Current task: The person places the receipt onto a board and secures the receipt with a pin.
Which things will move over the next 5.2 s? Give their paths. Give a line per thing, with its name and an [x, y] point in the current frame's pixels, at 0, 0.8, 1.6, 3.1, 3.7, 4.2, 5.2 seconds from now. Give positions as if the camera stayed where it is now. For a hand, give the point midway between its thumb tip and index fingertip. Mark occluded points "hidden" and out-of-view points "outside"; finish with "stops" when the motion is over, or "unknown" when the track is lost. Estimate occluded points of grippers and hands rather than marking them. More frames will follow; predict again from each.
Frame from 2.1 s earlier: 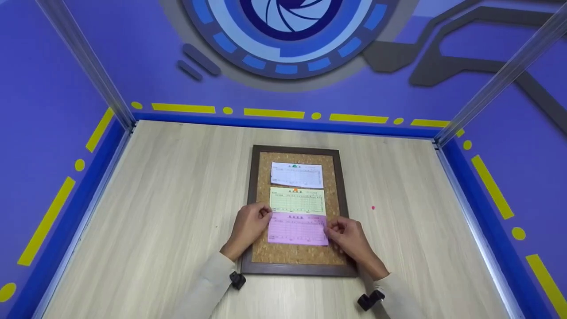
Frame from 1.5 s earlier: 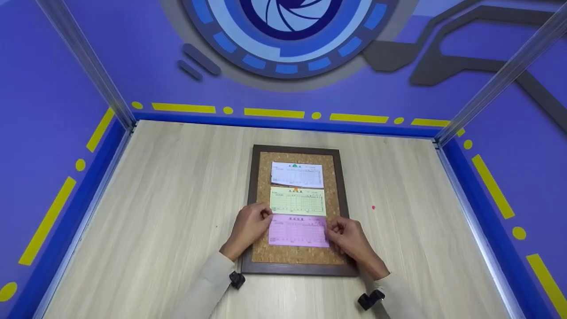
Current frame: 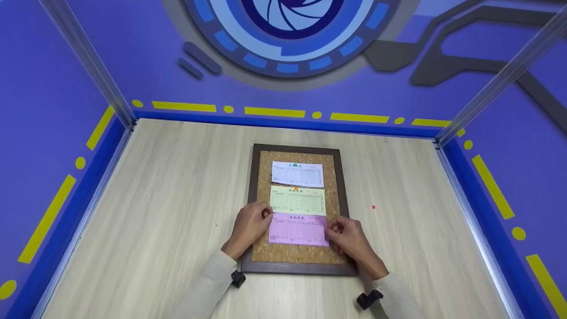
left hand: [274, 218] [274, 217] [274, 217] [275, 217] [276, 221] [276, 225] [279, 229]
right hand: [330, 234] [331, 228] [344, 215] [368, 209] [368, 209] [371, 210] [374, 210]

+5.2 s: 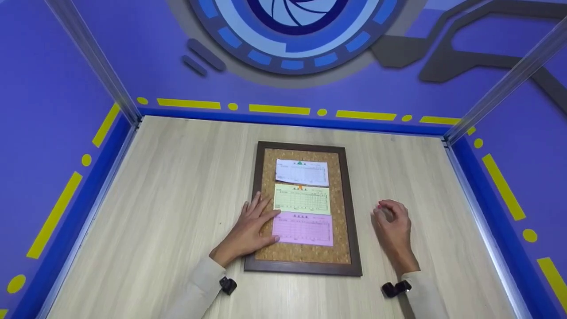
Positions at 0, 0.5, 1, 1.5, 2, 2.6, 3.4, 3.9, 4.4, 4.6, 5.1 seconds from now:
red push pin: [379, 206] [379, 205] [380, 206] [379, 206] [379, 206] [379, 206] [381, 206] [380, 205] [375, 206] [373, 205] [365, 206]
right hand: [379, 210] [380, 211] [382, 211] [382, 212] [382, 212] [382, 212] [383, 212] [383, 210] [378, 209] [374, 209] [368, 211]

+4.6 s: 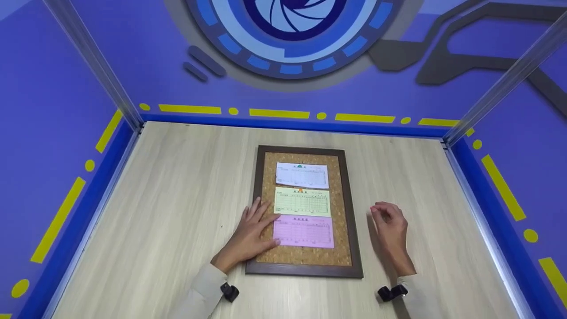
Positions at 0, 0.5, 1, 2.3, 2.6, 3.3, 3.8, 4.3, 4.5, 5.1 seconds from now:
red push pin: [373, 207] [365, 208] [356, 208] [333, 209] [329, 210] [316, 214] [311, 216] [308, 217] stops
right hand: [375, 211] [368, 213] [359, 213] [337, 214] [331, 215] [319, 218] [314, 220] [311, 222] stops

